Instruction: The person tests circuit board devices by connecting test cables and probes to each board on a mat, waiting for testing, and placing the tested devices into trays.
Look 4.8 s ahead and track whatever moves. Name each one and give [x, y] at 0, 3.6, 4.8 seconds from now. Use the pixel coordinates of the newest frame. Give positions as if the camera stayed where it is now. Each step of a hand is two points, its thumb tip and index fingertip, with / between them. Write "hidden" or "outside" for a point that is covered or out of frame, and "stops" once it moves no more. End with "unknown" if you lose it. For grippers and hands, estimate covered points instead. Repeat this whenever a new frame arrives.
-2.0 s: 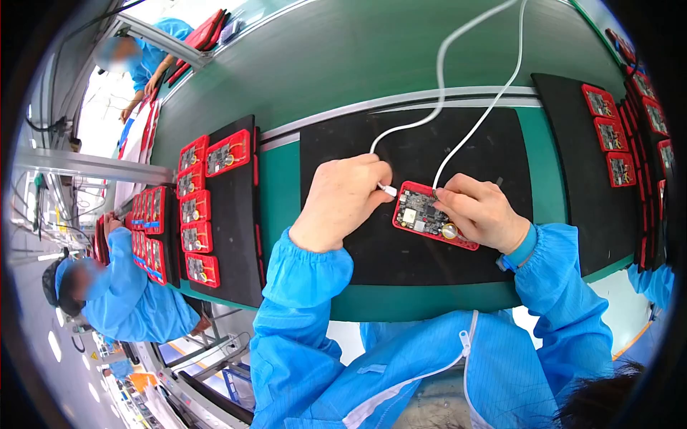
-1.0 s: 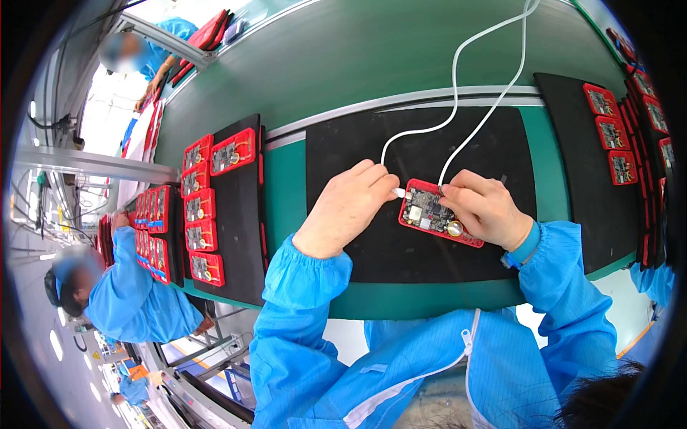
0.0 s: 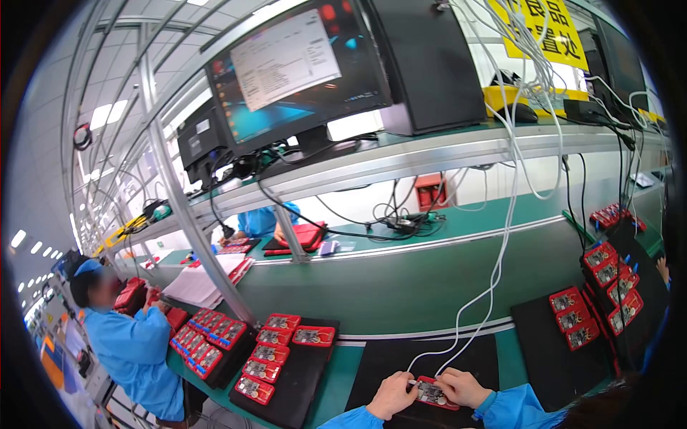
white USB cable: [472, 302] hidden [509, 295]

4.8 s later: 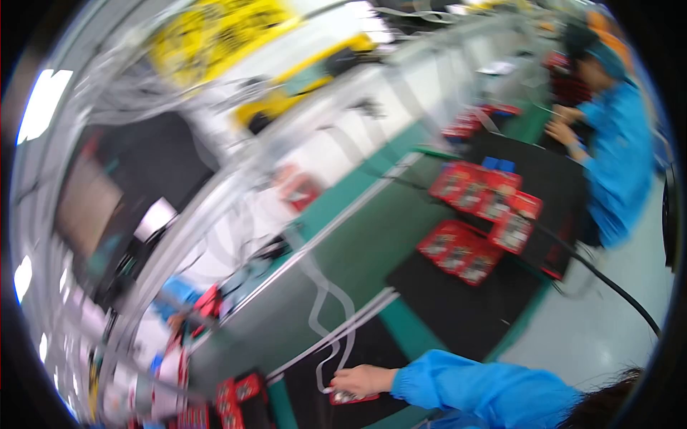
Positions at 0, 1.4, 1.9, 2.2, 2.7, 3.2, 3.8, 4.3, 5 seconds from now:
circuit board in red case: [352, 396] [348, 395] [350, 396] [354, 394] [368, 389] [268, 418] [255, 397] [251, 396] [249, 397]
white USB cable: [317, 306] [332, 299] [319, 293] [332, 303] stops
white test probe cable: [347, 304] [337, 305] [340, 295] [340, 287] [357, 281] [337, 285] [341, 284] [348, 284] [354, 273]
left hand: outside [325, 398]/[323, 389] [326, 399]/[323, 394] [330, 403]/[328, 397] [366, 405]/[356, 376] [265, 428]/[260, 409] [252, 409]/[249, 388] [256, 402]/[243, 379] [479, 281]/[461, 260]
right hand: [350, 393]/[336, 385] [340, 388]/[342, 386] [337, 382]/[340, 380] [336, 374]/[341, 372] [354, 342]/[355, 343] [350, 344]/[353, 347] [351, 343]/[355, 346] [348, 349]/[351, 350] [345, 351]/[351, 350]

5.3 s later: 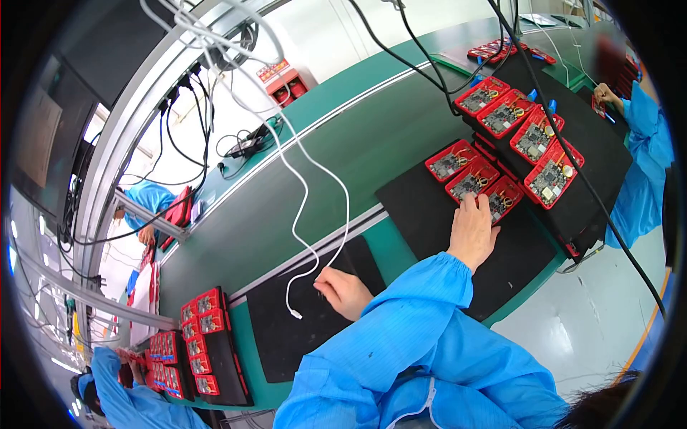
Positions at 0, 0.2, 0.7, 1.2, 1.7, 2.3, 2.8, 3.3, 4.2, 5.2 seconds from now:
circuit board in red case: [499, 201] [500, 199] [470, 241] [328, 337] [309, 324] [311, 321] stops
white test probe cable: [341, 184] [344, 186] [338, 180] [331, 187] [300, 215] [312, 228] [316, 230] stops
left hand: [494, 227]/[484, 202] [499, 227]/[485, 199] [453, 275]/[441, 243] [313, 349]/[306, 336] [300, 312]/[292, 302] [299, 319]/[296, 314] stops
right hand: [317, 284]/[322, 284] [320, 282]/[324, 281] [326, 273]/[332, 276] [328, 266]/[333, 271] [296, 308]/[299, 305] [307, 311]/[309, 308] stops

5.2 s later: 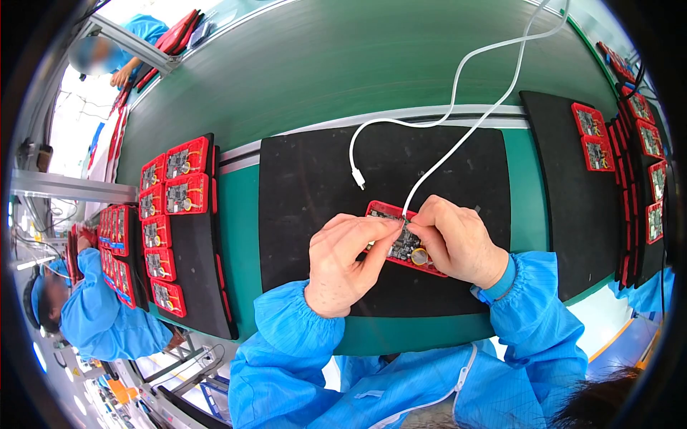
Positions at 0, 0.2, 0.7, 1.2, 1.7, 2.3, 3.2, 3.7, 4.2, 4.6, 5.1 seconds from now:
circuit board in red case: [408, 239] [407, 239] [408, 240] [408, 240] [408, 239] [407, 240] [406, 241] [409, 261] [421, 256] [396, 246] [400, 243]
white USB cable: [456, 80] [456, 80] [456, 80] [456, 80] [456, 80] [456, 80] [456, 80] [456, 80] [456, 80] [456, 80] [436, 88]
white test probe cable: [499, 103] [499, 104] [498, 105] [500, 103] [498, 102] [492, 101] [486, 104] [485, 113] [467, 143] [485, 116] [485, 116]
left hand: [390, 232]/[393, 225] [389, 232]/[394, 225] [389, 232]/[394, 225] [389, 232]/[394, 225] [392, 233]/[394, 229] [393, 235]/[397, 230] [395, 240]/[390, 231] [395, 239]/[380, 233] [399, 243]/[384, 229] [336, 190]/[331, 166] [357, 183]/[353, 176]
right hand: [408, 232]/[423, 227] [408, 233]/[423, 228] [408, 232]/[423, 227] [408, 233]/[423, 228] [409, 233]/[423, 231] [412, 234]/[406, 220] [421, 239]/[397, 227] [424, 239]/[401, 229] [430, 217]/[410, 212] [416, 239]/[399, 233] [418, 233]/[401, 227]

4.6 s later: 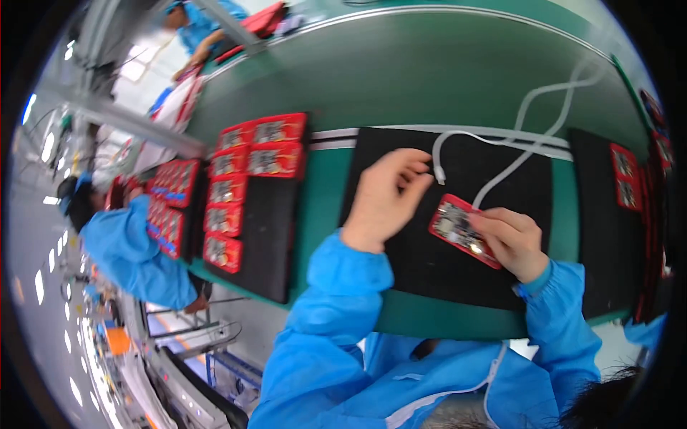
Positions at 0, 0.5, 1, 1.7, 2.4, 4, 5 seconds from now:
white USB cable: [522, 113] [509, 115] [503, 117] [505, 118] [506, 115] [534, 92] [534, 92]
white test probe cable: [543, 139] [542, 140] [540, 141] [544, 141] [553, 134] [579, 114] [581, 100]
left hand: [426, 178]/[426, 157] [440, 177]/[437, 172] [431, 190]/[431, 187] [431, 198]/[434, 197] [439, 215]/[434, 200] [394, 167]/[382, 149] [390, 175]/[381, 151]

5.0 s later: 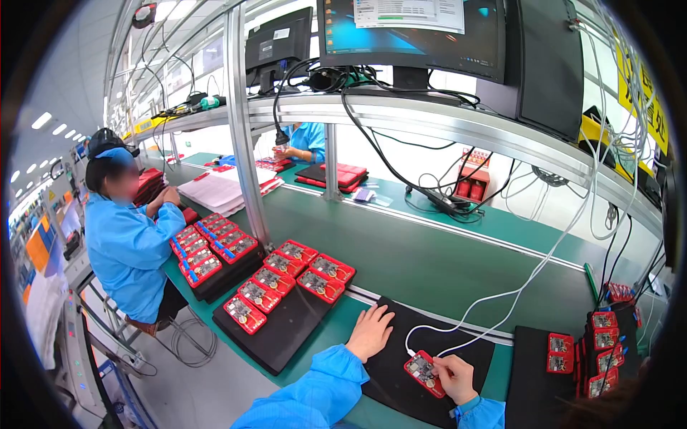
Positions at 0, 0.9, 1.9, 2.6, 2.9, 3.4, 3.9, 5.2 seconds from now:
white USB cable: [488, 298] [488, 298] [488, 298] [488, 298] [488, 298] [488, 298] [488, 298] [478, 308]
right hand: [439, 365]/[435, 361] [438, 365]/[434, 361] [440, 364]/[435, 361] [439, 365]/[435, 363] [439, 365]/[435, 362] [440, 365]/[436, 362] [438, 366]/[435, 361] [454, 352]/[453, 348]

